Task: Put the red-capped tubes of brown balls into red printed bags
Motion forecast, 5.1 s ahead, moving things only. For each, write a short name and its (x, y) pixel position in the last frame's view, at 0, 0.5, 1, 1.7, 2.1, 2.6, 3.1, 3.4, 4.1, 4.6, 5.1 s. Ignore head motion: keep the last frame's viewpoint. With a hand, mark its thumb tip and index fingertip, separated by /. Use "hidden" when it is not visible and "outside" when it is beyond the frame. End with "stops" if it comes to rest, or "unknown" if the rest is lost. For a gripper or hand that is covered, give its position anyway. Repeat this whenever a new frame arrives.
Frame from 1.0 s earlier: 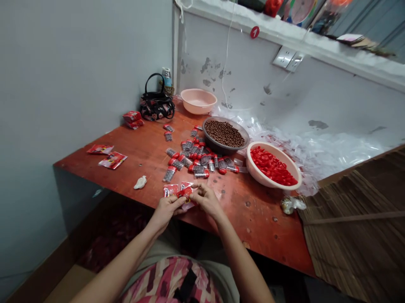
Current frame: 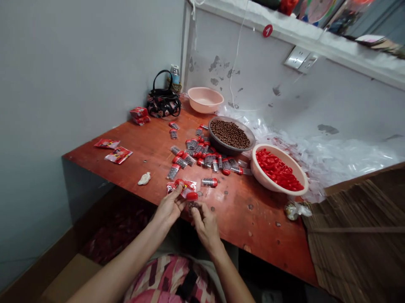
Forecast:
red printed bag: (185, 189) (193, 188) (196, 188) (193, 191) (195, 192) (154, 201) hidden hidden hidden hidden hidden
red printed bag: (189, 190) (189, 190) (189, 190) (189, 190) (189, 190) (189, 190) (190, 189) (194, 189) (177, 196) (178, 195) (178, 191)
left hand: (182, 187)/(182, 187) (195, 192)/(195, 192) (198, 196)/(198, 201) (196, 199)/(199, 203) (196, 200)/(198, 207) (160, 211)/(171, 206) (191, 194)/(194, 187) (190, 197)/(195, 190) (176, 198)/(177, 199) (179, 196)/(178, 198) (177, 191)/(178, 191)
right hand: (195, 212)/(192, 207) (198, 211)/(195, 206) (200, 209)/(197, 209) (197, 210)/(195, 212) (200, 207)/(197, 208) (190, 207)/(193, 207) (199, 205)/(197, 210) (201, 195)/(202, 191) (191, 192)/(194, 184) (207, 179)/(216, 177) (205, 194)/(206, 189)

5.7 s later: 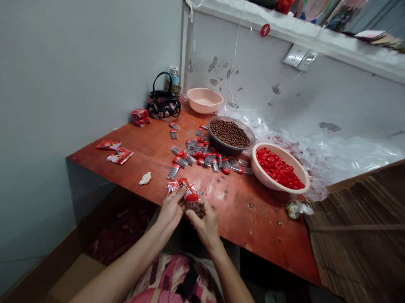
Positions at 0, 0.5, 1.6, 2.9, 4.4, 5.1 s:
red printed bag: hidden hidden hidden (196, 192) (184, 193) (193, 194)
left hand: (186, 189)/(186, 189) (192, 191)/(194, 190) (195, 198)/(197, 200) (192, 201)/(198, 195) (183, 193)/(184, 196) (193, 197)/(190, 199)
right hand: (191, 211)/(195, 205) (192, 208)/(194, 205) (196, 207)/(198, 204) (203, 193)/(202, 191) (200, 191)/(201, 186) (223, 166)/(223, 166)

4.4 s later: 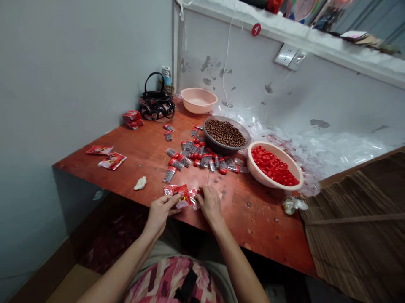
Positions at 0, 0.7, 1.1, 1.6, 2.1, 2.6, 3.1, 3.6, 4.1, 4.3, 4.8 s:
red printed bag: (181, 196) (191, 197) (176, 194) (189, 188) (191, 189) (195, 188) (196, 188) (193, 192) (177, 201) (139, 208) hidden
red-capped tube of brown balls: hidden (227, 164) (226, 174) (199, 203) (199, 203) (197, 204) (197, 201) (195, 199) (180, 207) (143, 213) hidden
left hand: (180, 196)/(181, 200) (190, 200)/(188, 202) (182, 190)/(181, 190) (186, 188)/(186, 186) (193, 192)/(194, 192) (197, 196)/(198, 199) (198, 197)/(199, 201) (197, 201)/(196, 204) (181, 212)/(185, 213) (144, 219)/(155, 214) (196, 201)/(198, 194)
right hand: (197, 193)/(198, 188) (219, 167)/(220, 167) (221, 176)/(219, 176) (201, 212)/(201, 210) (201, 212)/(201, 209) (201, 211)/(201, 211) (201, 209)/(201, 209) (198, 208)/(199, 206) (185, 212)/(188, 209) (185, 210)/(187, 207) (211, 201)/(208, 202)

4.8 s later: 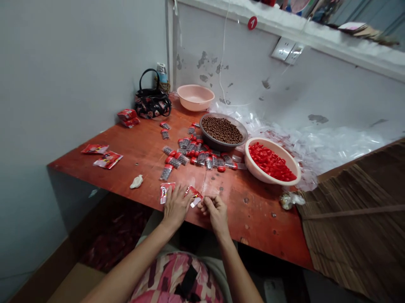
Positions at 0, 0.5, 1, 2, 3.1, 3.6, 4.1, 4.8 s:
red printed bag: (194, 196) (197, 192) (188, 193) (189, 196) (189, 192) (195, 190) (195, 188) (190, 191)
red-capped tube of brown balls: hidden hidden (233, 162) (207, 188) (198, 207) (197, 205) (196, 202) (193, 202)
left hand: (193, 198)/(195, 191) (192, 196)/(190, 184) (186, 193)/(185, 193) (188, 192)/(189, 193) (188, 190)/(188, 192) (196, 197)/(198, 201) (198, 195)/(199, 202) (196, 200)/(196, 204)
right hand: (208, 197)/(205, 199) (202, 189)/(203, 184) (226, 157)/(227, 157) (206, 197)/(206, 194) (196, 212)/(197, 209) (199, 210)/(199, 210) (199, 209)/(200, 208) (199, 210)/(198, 206)

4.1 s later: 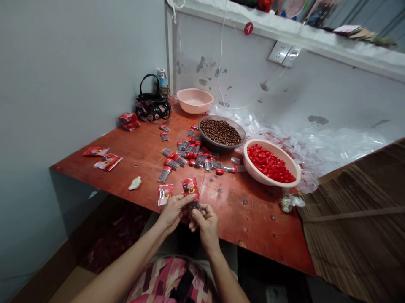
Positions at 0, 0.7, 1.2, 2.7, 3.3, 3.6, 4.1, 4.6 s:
red printed bag: (190, 189) (186, 192) (129, 209) hidden hidden hidden hidden hidden
red printed bag: (192, 197) (192, 197) (192, 197) (186, 195) (179, 193) (184, 191) (189, 192) (192, 190)
red-capped tube of brown balls: (230, 169) (230, 169) (230, 169) (231, 167) (229, 184) (197, 209) stops
left hand: (194, 197)/(195, 203) (192, 201)/(192, 205) (136, 215)/(150, 210) (184, 196)/(185, 197) (179, 192)/(179, 191) (181, 190)/(181, 189) (186, 191)/(186, 192) (195, 196)/(196, 197)
right hand: (196, 211)/(197, 210) (195, 211)/(195, 207) (180, 211)/(184, 209) (220, 164)/(224, 163) (225, 187)/(231, 178) (195, 219)/(199, 209) (195, 217)/(199, 209) (195, 214)/(198, 209)

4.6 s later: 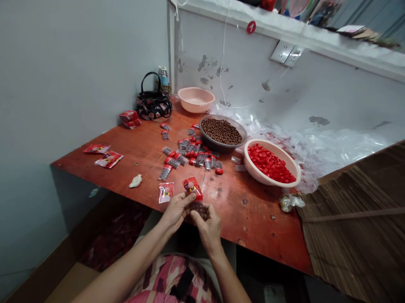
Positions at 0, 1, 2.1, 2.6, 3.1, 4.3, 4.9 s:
left hand: (195, 194)/(196, 195) (194, 197)/(195, 198) (193, 201)/(195, 207) (192, 202)/(195, 206) (192, 203)/(195, 206) (160, 210)/(160, 198) (172, 201)/(177, 192)
right hand: (195, 212)/(198, 208) (193, 211)/(194, 210) (190, 211)/(193, 213) (191, 212)/(193, 215) (189, 214)/(192, 218) (187, 207)/(188, 211) (180, 194)/(183, 187)

